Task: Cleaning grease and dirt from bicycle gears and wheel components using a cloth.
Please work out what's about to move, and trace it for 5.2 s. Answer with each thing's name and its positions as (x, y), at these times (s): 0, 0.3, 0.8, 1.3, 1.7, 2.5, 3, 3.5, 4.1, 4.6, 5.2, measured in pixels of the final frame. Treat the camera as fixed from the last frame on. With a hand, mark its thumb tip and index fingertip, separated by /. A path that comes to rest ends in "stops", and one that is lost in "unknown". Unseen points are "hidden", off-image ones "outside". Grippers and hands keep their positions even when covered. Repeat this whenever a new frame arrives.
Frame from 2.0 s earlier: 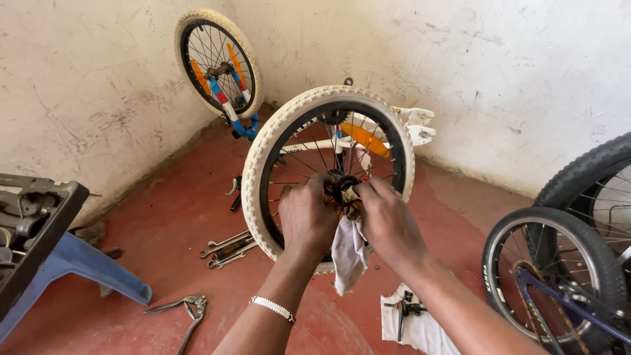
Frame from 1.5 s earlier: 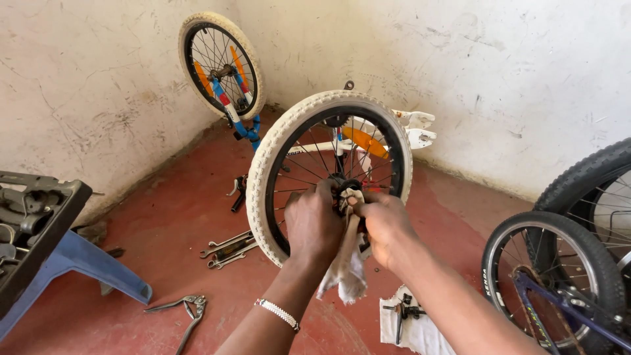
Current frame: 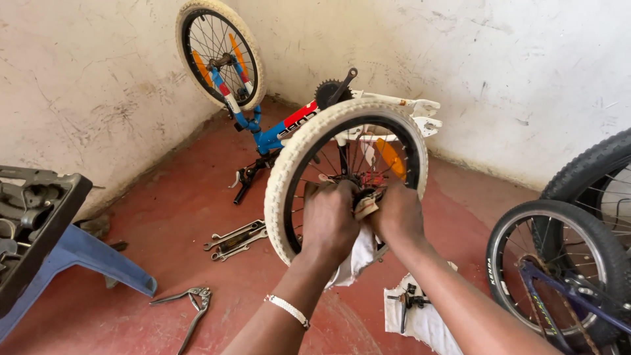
bicycle wheel with white tire: (346, 187) (360, 189) (366, 177) (364, 190) (366, 187) (354, 192) (345, 197) (344, 186) (340, 196) (344, 189) (345, 195)
stained white cleaning rag: (359, 242) (365, 235) (386, 198) (384, 216) (382, 209) (378, 203) (380, 214) (376, 199) (362, 203) (374, 204) (379, 215)
left hand: (357, 210)/(353, 194) (360, 217)/(366, 197) (368, 222)/(366, 199) (348, 165)/(308, 156) (339, 162)/(312, 182) (322, 157)/(302, 180) (314, 156)/(302, 179) (286, 143)/(296, 169) (297, 147)/(299, 172) (298, 143)/(301, 170) (306, 150)/(312, 174)
right hand: (378, 207)/(385, 201) (386, 215)/(374, 217) (393, 184)/(396, 188) (390, 199)/(400, 178) (390, 188)/(402, 186) (375, 189)/(373, 184) (378, 195)/(377, 187) (376, 189)/(374, 179) (367, 198)/(355, 187) (374, 184)/(377, 179) (371, 192)/(373, 187)

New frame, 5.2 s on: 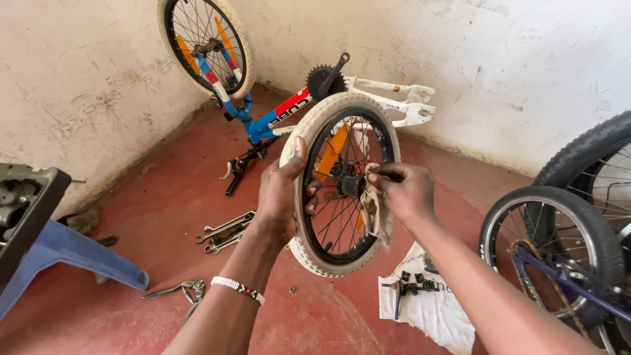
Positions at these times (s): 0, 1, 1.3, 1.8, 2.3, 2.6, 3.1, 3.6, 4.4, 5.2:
bicycle wheel with white tire: (341, 184) (340, 180) (347, 192) (347, 174) (343, 166) (349, 169) (351, 190) (354, 189) (320, 183) (327, 198)
stained white cleaning rag: (376, 205) (366, 184) (375, 206) (379, 196) (378, 191) (387, 193) (387, 203) (394, 195) (377, 171) (379, 177)
left hand: (300, 138)/(306, 164) (273, 135)/(295, 164) (297, 143)/(313, 170) (269, 135)/(293, 161) (253, 139)/(284, 160) (258, 142)/(284, 164) (331, 174)/(321, 155) (349, 214)/(343, 192) (322, 193)/(318, 184) (336, 201)/(324, 193)
right hand: (367, 182)/(370, 176) (362, 179)/(362, 163) (372, 179)/(371, 174) (375, 173)/(377, 166) (375, 159)/(383, 159) (391, 155)/(386, 164) (390, 169)/(395, 178) (385, 162)/(392, 166) (390, 164)/(383, 148) (388, 141)/(388, 133)

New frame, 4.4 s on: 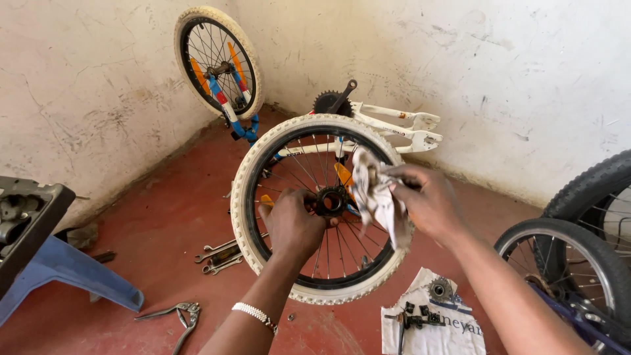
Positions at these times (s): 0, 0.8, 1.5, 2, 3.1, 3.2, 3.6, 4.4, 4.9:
bicycle wheel with white tire: (321, 208) (328, 223) (338, 222) (330, 217) (339, 213) (342, 211) (340, 215) stops
stained white cleaning rag: (379, 197) (380, 205) (367, 251) (362, 249) (369, 254) (366, 255) (369, 251) (365, 257) (367, 252)
left hand: (323, 218)/(320, 209) (337, 226)/(325, 218) (330, 225)/(328, 223) (324, 220)/(329, 220) (338, 212)/(338, 209) (339, 212)/(338, 210) (338, 211)/(338, 215) (344, 209)/(339, 214) (350, 207)/(341, 213)
right hand: (392, 192)/(385, 176) (390, 170)/(390, 162) (353, 215)/(346, 201) (366, 213)/(356, 179) (352, 206)/(349, 197) (354, 207)/(347, 202) (354, 209)/(352, 204) (349, 204)/(350, 198) (350, 198)/(355, 194)

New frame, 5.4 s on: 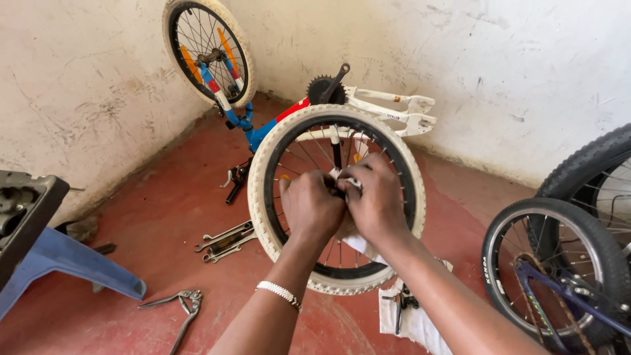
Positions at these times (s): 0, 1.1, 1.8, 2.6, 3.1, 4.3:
bicycle wheel with white tire: (337, 198) (329, 184) (327, 172) (332, 177) (329, 170) (316, 175)
stained white cleaning rag: (355, 232) (354, 209) (371, 216) (350, 235) (344, 233) (353, 222)
left hand: (344, 192)/(337, 192) (323, 200)/(325, 179) (337, 185)/(321, 173) (331, 192)/(334, 183) (330, 192)/(331, 182) (322, 190)/(317, 177)
right hand: (343, 183)/(345, 178) (354, 180)/(358, 183) (368, 167)/(371, 161) (372, 205)/(359, 192) (349, 195)/(339, 188) (365, 184)/(361, 173)

